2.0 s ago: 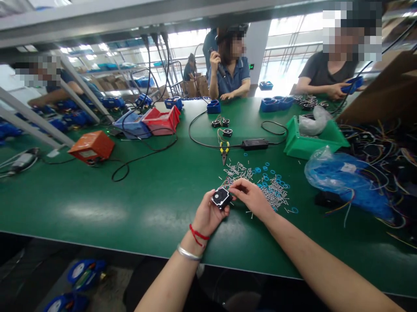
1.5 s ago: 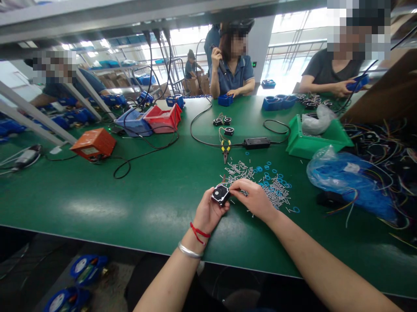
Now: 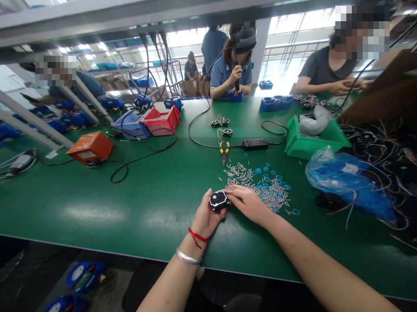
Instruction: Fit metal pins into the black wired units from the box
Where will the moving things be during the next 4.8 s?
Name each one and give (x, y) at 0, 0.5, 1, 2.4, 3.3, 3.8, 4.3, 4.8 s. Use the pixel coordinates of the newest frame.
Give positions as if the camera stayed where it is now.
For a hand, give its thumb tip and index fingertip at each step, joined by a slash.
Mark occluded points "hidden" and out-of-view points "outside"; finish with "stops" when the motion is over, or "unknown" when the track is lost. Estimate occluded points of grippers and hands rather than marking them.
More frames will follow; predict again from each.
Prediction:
black wired unit: (218, 200) (230, 149) (228, 130) stops
black wired unit: hidden hidden hidden hidden hidden (273, 188) (214, 196) (222, 197)
small blue ring: hidden hidden hidden hidden hidden hidden (259, 171) (246, 186)
left hand: (213, 191)/(225, 193) (204, 183)/(214, 183) (203, 184)/(208, 185) (218, 199)/(220, 196) (219, 201)/(221, 198) (227, 200)/(232, 199) (214, 191)/(215, 188) (217, 195)/(220, 188)
right hand: (229, 195)/(222, 195) (224, 154)/(228, 143) (228, 134)/(230, 130) outside outside (278, 184)/(275, 183) (261, 177)/(261, 174) (247, 189)/(246, 189)

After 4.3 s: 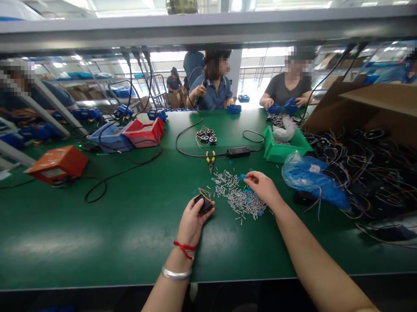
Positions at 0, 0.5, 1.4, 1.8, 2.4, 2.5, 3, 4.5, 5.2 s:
black wired unit: (203, 205) (212, 205) (220, 213) (216, 211) (212, 199) (218, 198) (210, 205) (205, 200) (214, 209)
small blue ring: (243, 177) (232, 192) hidden hidden (214, 197) hidden hidden hidden hidden
left hand: (203, 200)/(204, 197) (206, 203)/(209, 196) (215, 206)/(218, 201) (211, 205)/(214, 200) (202, 202)/(208, 193) (210, 204)/(213, 194) (209, 203)/(212, 200) (202, 201)/(204, 196) (209, 206)/(216, 203)
right hand: (245, 182)/(246, 180) (234, 195)/(233, 195) (220, 204)/(215, 198) (221, 204)/(214, 200) (218, 207)/(216, 195) (217, 207)/(219, 192) (224, 199)/(218, 196) (227, 198)/(221, 191) (227, 196)/(225, 196)

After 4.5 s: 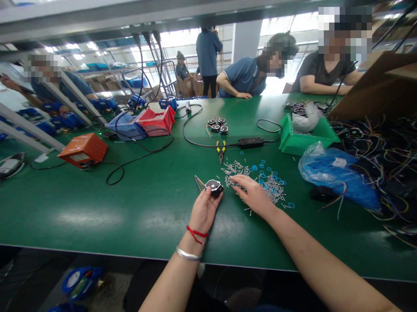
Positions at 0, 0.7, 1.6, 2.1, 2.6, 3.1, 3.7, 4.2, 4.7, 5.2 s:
black wired unit: (214, 188) (224, 197) (218, 193) (219, 190) (220, 189) (209, 186) (221, 197) (225, 205) (221, 195) (225, 157)
left hand: (211, 189)/(213, 184) (218, 194)/(225, 191) (212, 189)/(221, 186) (219, 193)/(218, 186) (221, 194)/(216, 184) (209, 187)/(209, 182) (216, 191)/(225, 192) (222, 194)/(231, 200) (216, 189)/(222, 189) (199, 183)/(206, 182)
right hand: (236, 188)/(231, 181) (237, 185)/(235, 186) (236, 191)/(230, 185) (236, 187)/(235, 187) (229, 196)/(229, 197) (224, 202)/(224, 197) (235, 187)/(232, 185) (232, 192)/(229, 192) (229, 193)/(223, 186) (221, 163)/(222, 151)

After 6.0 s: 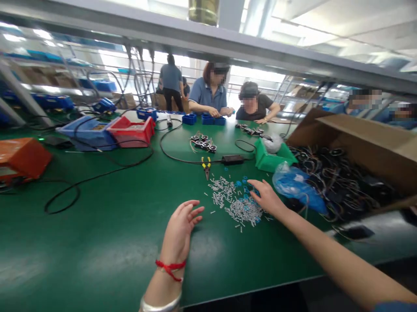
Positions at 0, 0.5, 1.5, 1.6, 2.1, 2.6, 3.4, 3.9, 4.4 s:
black wired unit: (294, 205) (297, 204) (219, 217) (219, 218) (220, 220) (220, 220) (216, 216) (229, 214) (205, 207)
small blue ring: hidden hidden (233, 194) (227, 206) (225, 209) (222, 211) hidden hidden hidden
left hand: (194, 204)/(196, 203) (208, 211)/(208, 209) (221, 213)/(218, 207) (222, 214)/(219, 208) (221, 212)/(218, 209) (221, 212)/(219, 210) (216, 209)/(218, 209) (236, 223)/(230, 204) (201, 205)/(204, 201)
right hand: (254, 192)/(248, 182) (296, 203)/(295, 196) (235, 195)/(233, 195) (230, 203)/(227, 205) (225, 211)/(221, 212) (226, 208)/(222, 210) (226, 225)/(219, 196) (226, 210)/(225, 194) (236, 203)/(235, 204)

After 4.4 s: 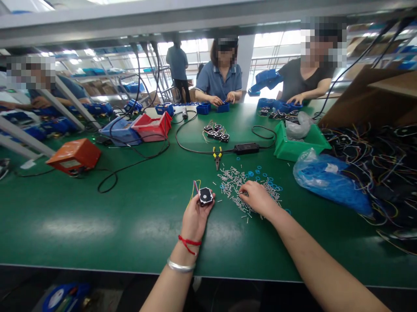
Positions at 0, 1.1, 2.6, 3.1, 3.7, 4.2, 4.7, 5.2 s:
black wired unit: (206, 196) (213, 200) (211, 207) (210, 209) (210, 203) (207, 199) stops
left hand: (201, 194)/(206, 190) (210, 198)/(215, 193) (210, 199)/(223, 198) (210, 199)/(224, 196) (208, 197)/(215, 193) (211, 198)/(210, 193) stops
right hand: (242, 194)/(242, 194) (226, 197)/(225, 196) (228, 195)/(228, 195) (226, 201)/(226, 203) (230, 193)/(230, 193) (230, 194)/(230, 196) (221, 204)/(221, 204) (220, 201)/(223, 205)

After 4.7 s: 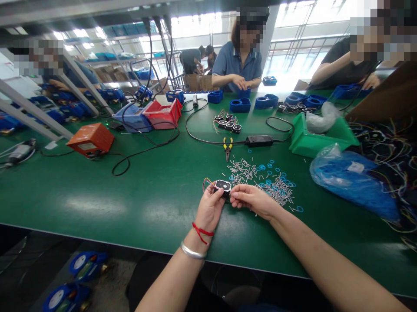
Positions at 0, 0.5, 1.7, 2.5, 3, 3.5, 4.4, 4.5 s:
black wired unit: (223, 187) (223, 188) (225, 204) (226, 204) (224, 197) (243, 134) (251, 120) (251, 120)
left hand: (223, 189)/(220, 183) (224, 190)/(219, 183) (224, 191)/(237, 203) (225, 190)/(238, 202) (221, 188)/(234, 192) (215, 180)/(225, 182) (226, 193)/(229, 190) (224, 192)/(227, 189)
right hand: (232, 195)/(231, 195) (231, 192)/(233, 196) (233, 192)/(230, 190) (235, 192)/(231, 193) (235, 191)/(227, 187) (240, 142)/(244, 134) (409, 176)/(394, 166) outside

